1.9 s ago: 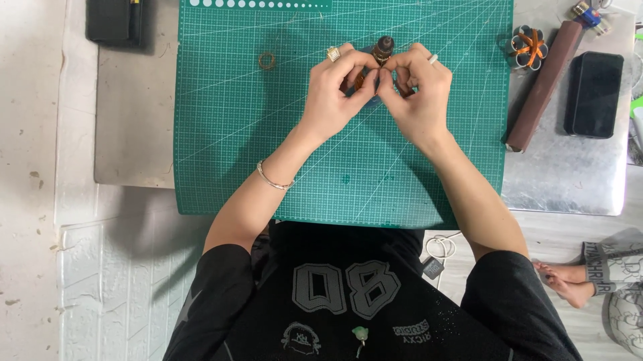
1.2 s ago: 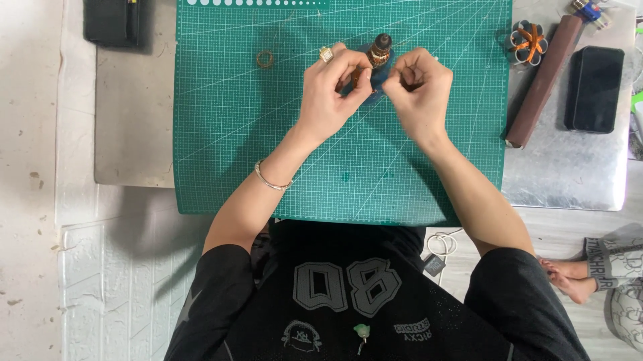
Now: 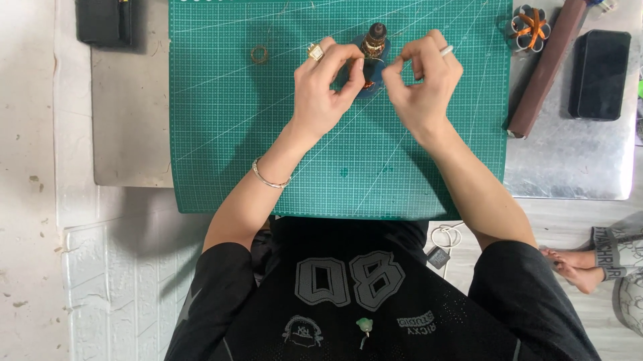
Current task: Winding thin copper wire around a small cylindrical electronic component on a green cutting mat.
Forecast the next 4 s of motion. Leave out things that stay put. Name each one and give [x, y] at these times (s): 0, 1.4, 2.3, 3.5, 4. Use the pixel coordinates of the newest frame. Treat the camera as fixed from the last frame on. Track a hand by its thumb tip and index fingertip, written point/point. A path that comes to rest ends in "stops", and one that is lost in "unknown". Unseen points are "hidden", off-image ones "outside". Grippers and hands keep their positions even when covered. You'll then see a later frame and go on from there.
right hand: [401, 58]/[405, 65] [381, 56]/[385, 61] [395, 52]/[385, 61] [383, 66]/[380, 69] [392, 53]/[387, 71]

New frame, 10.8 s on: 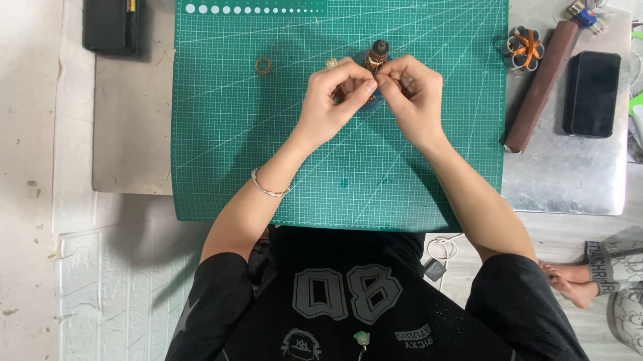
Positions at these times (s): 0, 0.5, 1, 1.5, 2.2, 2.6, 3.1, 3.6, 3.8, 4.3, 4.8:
left hand: [375, 84]/[375, 89] [369, 80]/[382, 79] [371, 84]/[386, 77] [370, 80]/[379, 76] [367, 80]/[371, 82] [364, 80]/[368, 79] [368, 80]/[368, 74] [370, 73]/[368, 73] [366, 75]/[366, 74] [365, 74]/[367, 69] [364, 75]/[366, 75]
right hand: [377, 75]/[380, 82] [383, 79]/[386, 80] [363, 81]/[361, 82] [376, 74]/[377, 77] [381, 78]/[385, 90] [385, 78]/[389, 90] [378, 78]/[383, 80] [378, 73]/[380, 80] [383, 73]/[385, 81] [376, 84]/[376, 78] [385, 77]/[383, 85]

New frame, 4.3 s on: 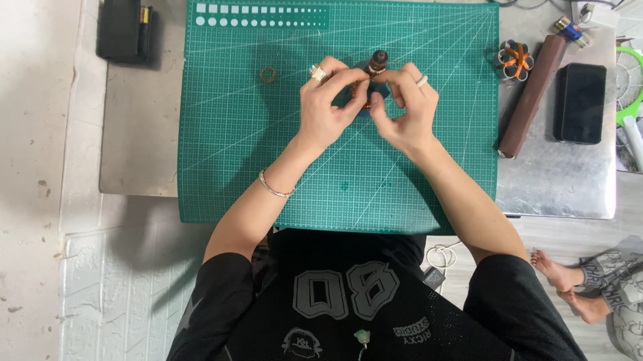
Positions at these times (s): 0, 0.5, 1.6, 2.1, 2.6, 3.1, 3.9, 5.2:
left hand: [366, 80]/[368, 75] [364, 81]/[366, 81] [368, 86]/[369, 86] [370, 83]/[369, 84] [373, 83]/[373, 83] [354, 75]/[360, 72] [371, 91]/[378, 84] [368, 85]/[366, 86]
right hand: [375, 89]/[376, 84] [384, 84]/[383, 90] [381, 81]/[382, 89] [375, 86]/[379, 96] [377, 88]/[376, 92] [379, 88]/[384, 85] [375, 83]/[369, 80] [382, 88]/[386, 96]

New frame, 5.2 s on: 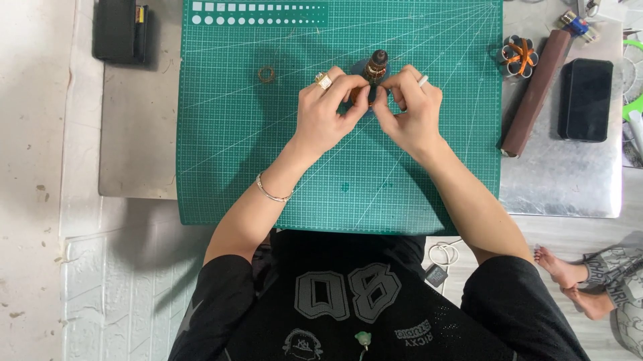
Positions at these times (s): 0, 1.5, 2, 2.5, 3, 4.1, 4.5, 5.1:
left hand: [366, 85]/[364, 86] [370, 91]/[379, 87] [370, 88]/[372, 87] [362, 87]/[365, 87] [361, 85]/[361, 85] [367, 84]/[372, 79] stops
right hand: [381, 86]/[386, 95] [367, 83]/[362, 76] [381, 81]/[385, 81] [385, 87]/[388, 89] [384, 89]/[387, 90] [379, 86]/[378, 82] stops

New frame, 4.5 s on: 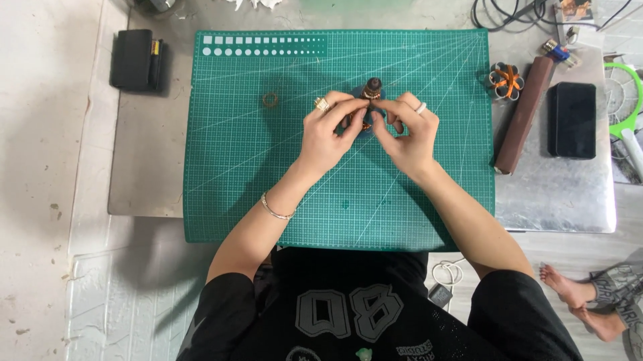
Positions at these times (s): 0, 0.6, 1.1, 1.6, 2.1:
left hand: [362, 106]/[367, 102] [361, 107]/[368, 104] [361, 106]/[361, 105] [360, 107]/[360, 109] [361, 108]/[358, 116]
right hand: [376, 109]/[373, 104] [374, 112]/[371, 105] [371, 106]/[367, 108] [372, 109]/[369, 113] [373, 107]/[374, 117]

